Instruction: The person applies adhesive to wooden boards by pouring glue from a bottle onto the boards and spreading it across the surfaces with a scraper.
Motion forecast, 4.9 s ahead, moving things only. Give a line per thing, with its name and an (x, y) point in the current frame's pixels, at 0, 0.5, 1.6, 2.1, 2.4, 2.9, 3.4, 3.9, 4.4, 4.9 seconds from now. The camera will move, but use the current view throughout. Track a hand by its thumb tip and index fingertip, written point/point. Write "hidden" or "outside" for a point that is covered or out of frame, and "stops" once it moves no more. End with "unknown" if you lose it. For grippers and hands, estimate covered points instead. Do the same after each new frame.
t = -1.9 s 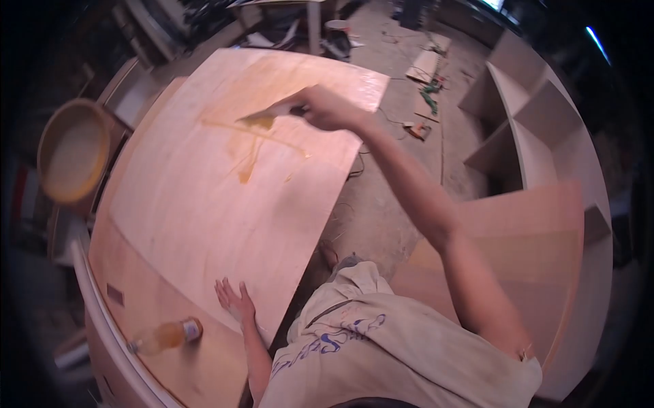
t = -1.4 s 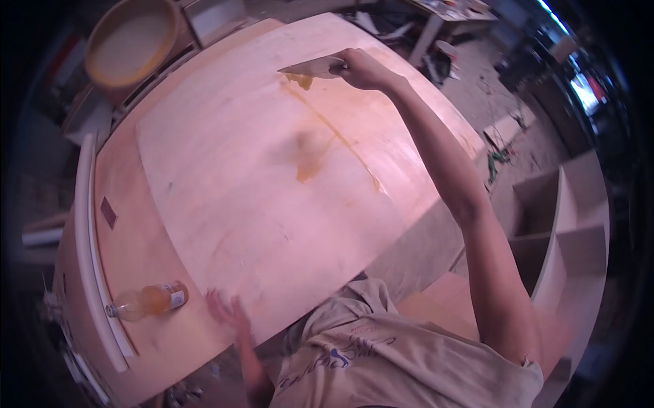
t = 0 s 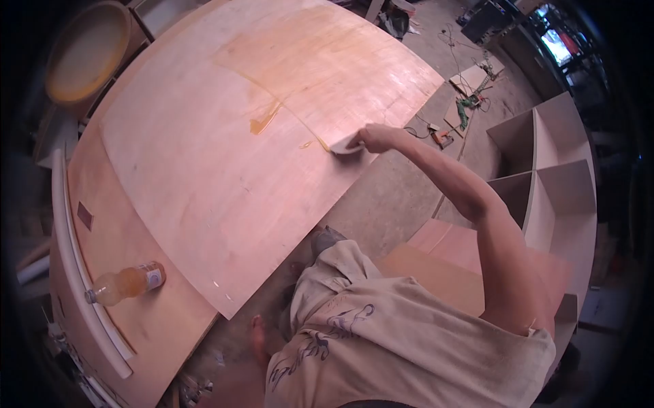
flat metal scraper: (347, 145) (318, 96) (248, 86) (341, 178) (341, 168) (187, 78) (191, 79) (272, 142) (348, 220) (169, 93)
left hand: (259, 315)/(259, 313) (260, 309)/(262, 308) (268, 321)/(272, 319) (233, 323)/(236, 322) (251, 322)/(253, 319) (259, 339)/(261, 336) (287, 340)/(291, 338) (239, 332)/(242, 332) stops
right hand: (372, 143)/(350, 146) (341, 82)/(334, 78) (262, 76)/(251, 85) (370, 180)/(347, 181) (362, 156)/(353, 152) (198, 65)/(190, 69) (195, 75)/(193, 76) (293, 136)/(278, 141) (364, 206)/(350, 204) (180, 82)/(177, 80)

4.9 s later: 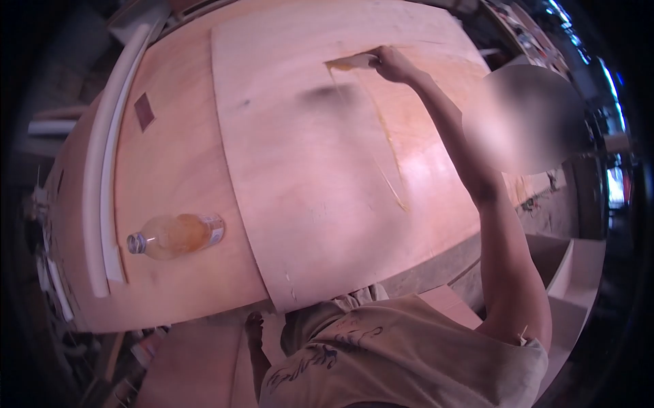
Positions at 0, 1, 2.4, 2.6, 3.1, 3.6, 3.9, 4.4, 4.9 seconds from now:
flat metal scraper: (350, 62) (391, 178) (303, 53) (313, 76) (364, 183) (391, 301) (375, 216) (335, 151) (309, 111)
left hand: (258, 314)/(257, 312) (254, 310)/(253, 307) (272, 345)/(273, 340) (267, 337)/(267, 334) (243, 316)/(243, 313) (253, 306)/(253, 304) (246, 306)/(246, 303) unknown
right hand: (372, 63)/(366, 57) (410, 188)/(391, 181) (316, 53)/(313, 51) (327, 77)/(309, 76) (386, 193)/(361, 184) (411, 302)/(395, 290) (403, 226)/(398, 218) unknown

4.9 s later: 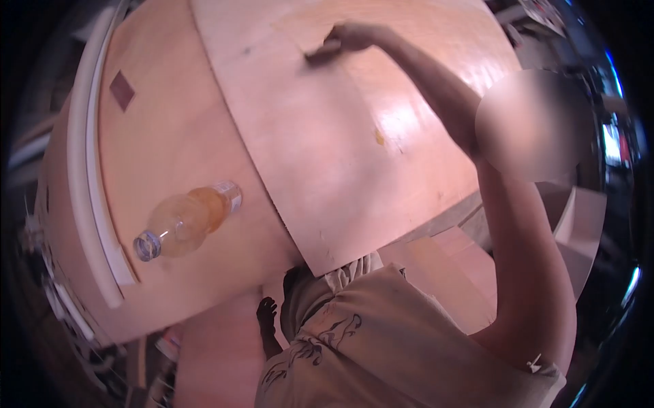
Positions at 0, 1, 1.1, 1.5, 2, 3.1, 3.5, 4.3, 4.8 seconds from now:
flat metal scraper: (322, 52) (423, 177) (381, 97) (271, 34) (304, 90) (409, 257) (237, 29) (251, 61) (344, 228)
plastic bottle of amber glue: (188, 220) (188, 220) (188, 220) (188, 220) (188, 220) (145, 202) (118, 205) (111, 210) (110, 207)
left hand: (264, 299)/(265, 293) (236, 275)/(236, 270) (235, 281)/(235, 277) (247, 331)/(246, 327) (225, 334)/(219, 313) (154, 211)/(125, 183) (118, 202)/(100, 203) (122, 218)/(98, 222) unknown
right hand: (335, 49)/(325, 48) (463, 202)/(455, 190) (431, 114)/(414, 95) (274, 23)/(264, 21) (319, 93)/(314, 92) (432, 290)/(433, 267) (260, 38)/(252, 26) (263, 61)/(259, 60) (355, 238)/(349, 231)

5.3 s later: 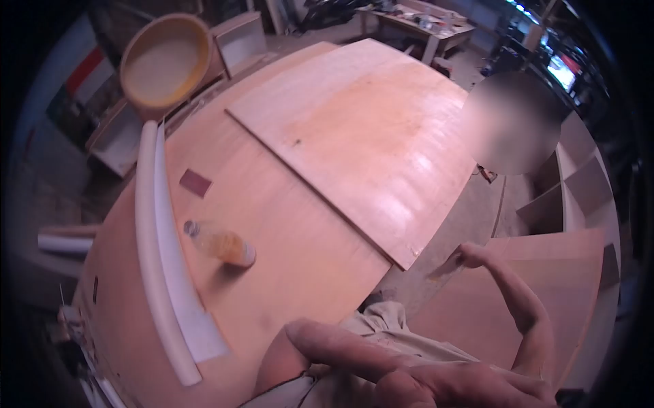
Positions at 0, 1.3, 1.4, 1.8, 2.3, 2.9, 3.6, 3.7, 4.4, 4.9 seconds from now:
flat metal scraper: (446, 267) (421, 249) (404, 228) (395, 225) (388, 231) (367, 222) (367, 184) (372, 182) (351, 171) (347, 184)
right hand: (462, 258)/(450, 255) (441, 255)/(424, 247) (425, 240)/(412, 231) (405, 236)/(392, 225) (395, 236)/(391, 231) (376, 227)/(367, 210) (371, 186)/(372, 183) (376, 186)/(376, 180) (356, 181)/(355, 176) (345, 187)/(347, 184)

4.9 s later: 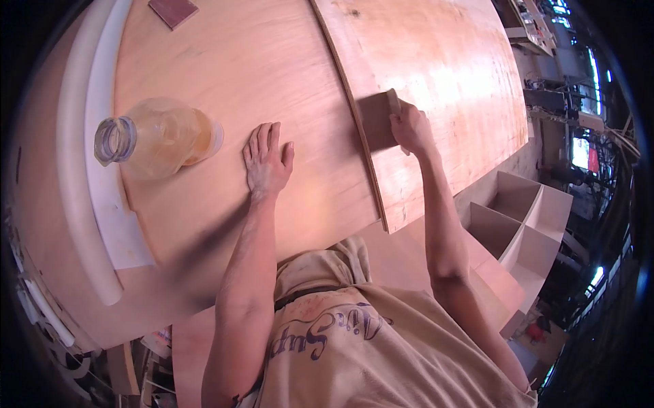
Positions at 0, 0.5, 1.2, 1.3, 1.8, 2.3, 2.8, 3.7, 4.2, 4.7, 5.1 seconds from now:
flat metal scraper: (396, 112) (406, 77) (368, 80) (365, 81) (393, 52) (371, 57) (356, 62) (369, 36) (344, 43) (339, 42) (382, 2)
right hand: (394, 115)/(395, 110) (405, 92)/(401, 86) (369, 79)/(365, 70) (362, 80)/(362, 73) (393, 49)/(392, 49) (364, 52)/(367, 49) (366, 48)/(366, 46) (364, 29)/(368, 30) (343, 30)/(348, 30) (331, 30)/(340, 30) outside

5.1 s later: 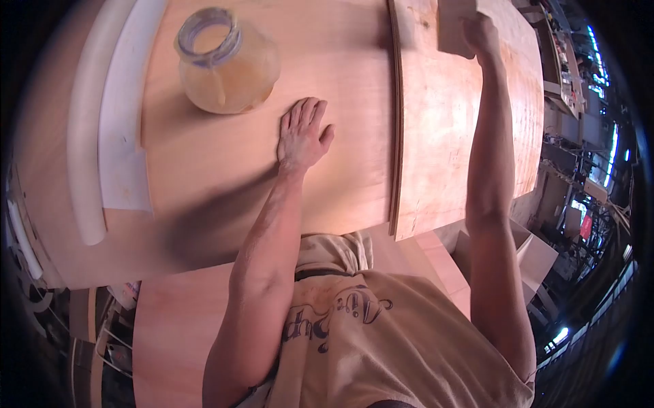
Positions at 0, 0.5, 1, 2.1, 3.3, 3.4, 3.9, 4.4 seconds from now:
flat metal scraper: (457, 27) (446, 32) (418, 24) (425, 9) (532, 320) (515, 332) (484, 350) (468, 337)
plastic bottle of amber glue: (228, 63) (228, 63) (228, 63) (228, 63) (228, 63) (228, 63) (228, 63) (368, 147)
right hand: (461, 21)/(460, 18) (445, 23)/(446, 27) (414, 11)/(422, 15) outside/(428, 3) (520, 340)/(524, 332) (509, 345)/(512, 338) (480, 361)/(482, 355) (467, 342)/(465, 337)

